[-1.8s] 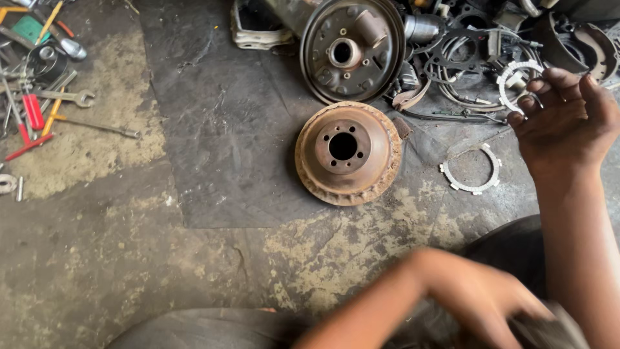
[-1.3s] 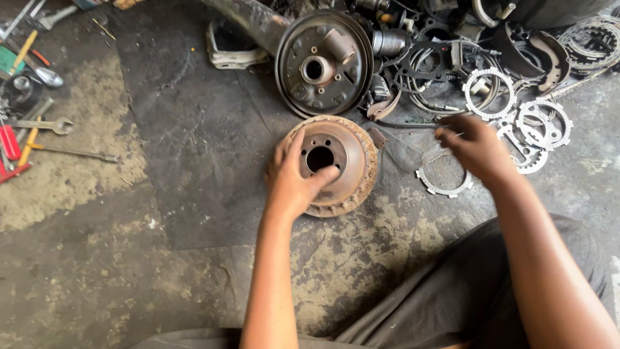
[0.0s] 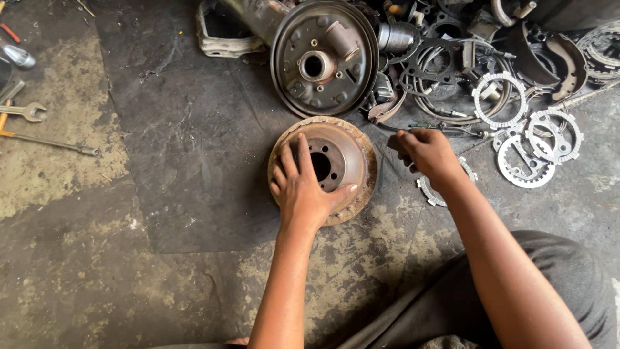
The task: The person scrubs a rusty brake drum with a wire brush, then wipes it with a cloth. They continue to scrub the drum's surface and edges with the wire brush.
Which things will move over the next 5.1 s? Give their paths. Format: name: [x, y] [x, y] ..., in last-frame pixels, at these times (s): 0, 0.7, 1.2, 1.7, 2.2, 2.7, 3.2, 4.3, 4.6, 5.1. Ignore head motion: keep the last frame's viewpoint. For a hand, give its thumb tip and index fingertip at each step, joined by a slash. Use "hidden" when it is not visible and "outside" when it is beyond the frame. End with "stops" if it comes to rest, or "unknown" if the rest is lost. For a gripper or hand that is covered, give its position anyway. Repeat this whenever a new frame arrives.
rusty brake drum: [323, 171] [319, 173] [321, 172] [336, 174] [342, 165] [330, 175] [329, 168] stops
small brown sandpaper piece: [396, 142] [382, 146] [385, 146] [394, 146] [408, 131] [384, 141] hidden [379, 134] [377, 136] [378, 131]
left hand: [354, 190]/[298, 134] [273, 156]/[265, 172] [257, 154]/[257, 173] [278, 147]/[292, 160] [296, 157]/[286, 186] [321, 162]/[295, 172] [326, 150]/[278, 180] [313, 146]/[270, 180] [317, 145]/[276, 178] [320, 142]/[276, 177]
right hand: [401, 133]/[397, 143] [384, 135]/[375, 140] [389, 143]/[378, 148] [400, 147]/[391, 154] [417, 132]/[404, 140] [384, 143]/[384, 147] [506, 116]/[479, 120] [381, 141]/[382, 141] [379, 140]/[375, 143] [378, 136]/[377, 140]

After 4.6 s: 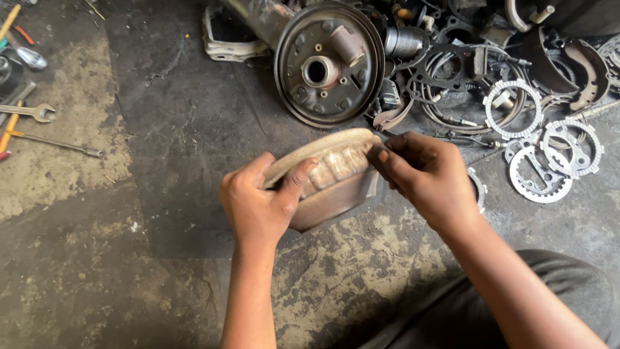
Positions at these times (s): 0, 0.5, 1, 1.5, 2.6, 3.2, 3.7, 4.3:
rusty brake drum: [325, 179] [326, 177] [328, 174] [337, 173] [326, 178] [328, 180] [332, 171] [337, 169]
small brown sandpaper piece: [375, 154] [377, 147] [376, 139] [379, 136] [370, 147] [372, 145] [375, 139] [375, 135]
left hand: [314, 158]/[272, 190] [318, 156]/[273, 189] [322, 153]/[278, 189] [331, 153]/[284, 188] [319, 157]/[277, 188] [319, 158]/[274, 189] [324, 153]/[284, 188] [336, 155]/[301, 177]
right hand: [382, 153]/[378, 155] [382, 148]/[381, 152] [379, 140]/[376, 143] [381, 141]/[379, 140] [377, 155]/[371, 142] [380, 147]/[380, 140] [383, 148]/[378, 138] [386, 143]/[379, 131]

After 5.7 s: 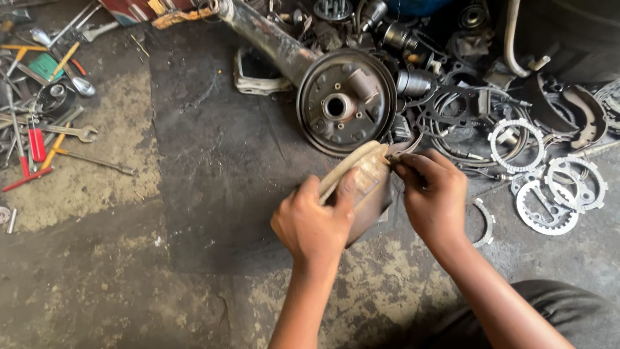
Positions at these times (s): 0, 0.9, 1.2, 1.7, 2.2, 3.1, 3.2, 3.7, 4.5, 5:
rusty brake drum: [359, 190] [363, 197] [367, 202] [366, 203] [341, 210] [327, 211] [328, 212] [330, 213] [328, 209] [331, 217]
small brown sandpaper piece: [392, 160] [399, 172] [402, 177] [402, 176] [413, 178] [368, 198] [372, 193] [367, 193] [376, 205] [368, 199]
left hand: [355, 174]/[325, 206] [365, 180]/[330, 210] [372, 184]/[334, 209] [367, 188]/[337, 210] [332, 193]/[294, 218] [320, 194]/[282, 215] [320, 194]/[281, 215] [326, 194]/[286, 215] [316, 189]/[280, 210] [325, 196]/[286, 218]
right hand: [400, 166]/[400, 157] [407, 173]/[404, 164] [410, 180]/[407, 171] [409, 180]/[408, 173] [419, 181]/[418, 177] [373, 205]/[372, 195] [373, 201]/[374, 190] [369, 193]/[376, 199] [382, 201]/[388, 207] [368, 198]/[378, 198]

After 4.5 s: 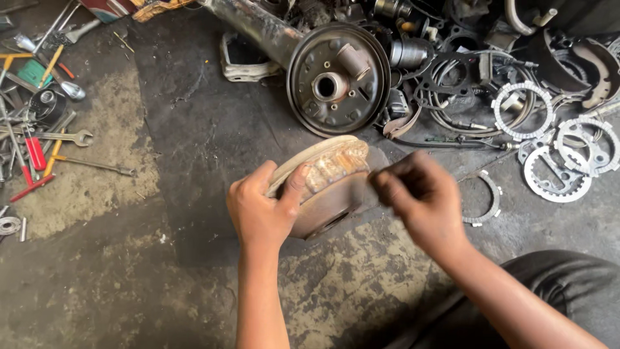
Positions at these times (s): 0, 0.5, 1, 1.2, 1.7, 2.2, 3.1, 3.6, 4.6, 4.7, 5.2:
rusty brake drum: [324, 186] [326, 194] [323, 188] [321, 191] [334, 178] [353, 181] [345, 185] [343, 182] [355, 190] stops
small brown sandpaper piece: [375, 178] [366, 172] [375, 144] [393, 138] [397, 123] [413, 117] [402, 124] [368, 164] [372, 177] [367, 177] [376, 171]
left hand: [309, 166]/[273, 191] [319, 173]/[280, 199] [312, 169]/[275, 197] [307, 174]/[276, 196] [289, 178]/[283, 186] [311, 181]/[305, 185] [313, 173]/[296, 196] [316, 166]/[301, 195] [338, 173]/[310, 198] [338, 173]/[310, 197] [346, 174]/[330, 186]
right hand: [380, 174]/[388, 179] [365, 171]/[377, 171] [385, 147]/[383, 141] [400, 129]/[392, 132] [397, 117]/[391, 124] [416, 113]/[412, 116] [407, 120]/[405, 120] [365, 172]/[369, 153] [384, 182]/[376, 170] [387, 183]/[370, 172] [390, 175]/[379, 162]

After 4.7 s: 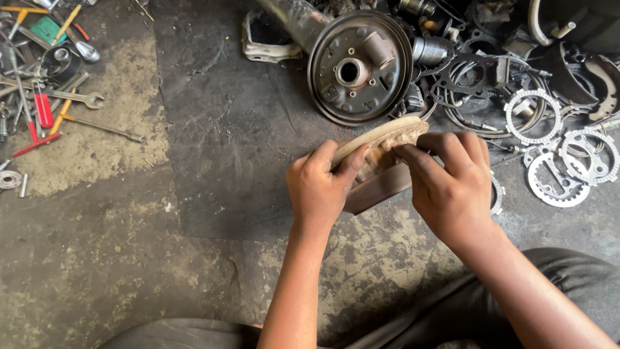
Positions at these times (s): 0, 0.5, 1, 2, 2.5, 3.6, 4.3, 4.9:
rusty brake drum: [380, 165] [381, 164] [387, 160] [395, 163] [395, 163] [397, 164] [410, 159] [405, 160]
small brown sandpaper piece: [395, 152] [403, 148] [412, 135] [423, 142] [424, 141] [426, 143] [436, 157] [433, 144]
left hand: [367, 146]/[334, 170] [376, 147]/[355, 159] [381, 144]/[351, 165] [400, 147]/[362, 172] [398, 145]/[363, 169] [396, 149]/[363, 169] [410, 146]/[374, 169] [410, 147]/[373, 172]
right hand: [413, 159]/[400, 147] [416, 153]/[408, 138] [418, 134]/[426, 133] [428, 135]/[432, 138] [431, 138]/[437, 140] [430, 143]/[436, 152] [446, 145]/[446, 148] [435, 142]/[442, 141]

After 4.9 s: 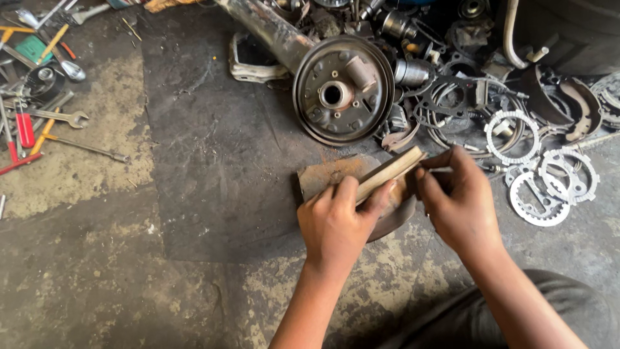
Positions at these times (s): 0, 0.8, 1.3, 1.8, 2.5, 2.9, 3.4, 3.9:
rusty brake drum: [387, 194] [354, 203] [351, 195] [365, 200] [351, 186] [354, 186] [354, 184] [350, 182]
small brown sandpaper piece: [415, 176] [391, 149] [409, 147] [419, 138] [358, 187] [354, 183] [355, 182] [359, 173]
left hand: [391, 182]/[355, 205] [329, 185]/[321, 193] [294, 168]/[301, 178] [342, 189]/[332, 192] [326, 164]/[332, 193] [338, 170]/[348, 188] [334, 164]/[348, 180] [324, 162]/[341, 176]
right hand: [417, 174]/[423, 174] [402, 149]/[390, 150] [421, 141]/[404, 144] [433, 128]/[417, 133] [369, 194]/[371, 177] [360, 194]/[362, 184] [369, 194]/[360, 177] [372, 178]/[370, 168]

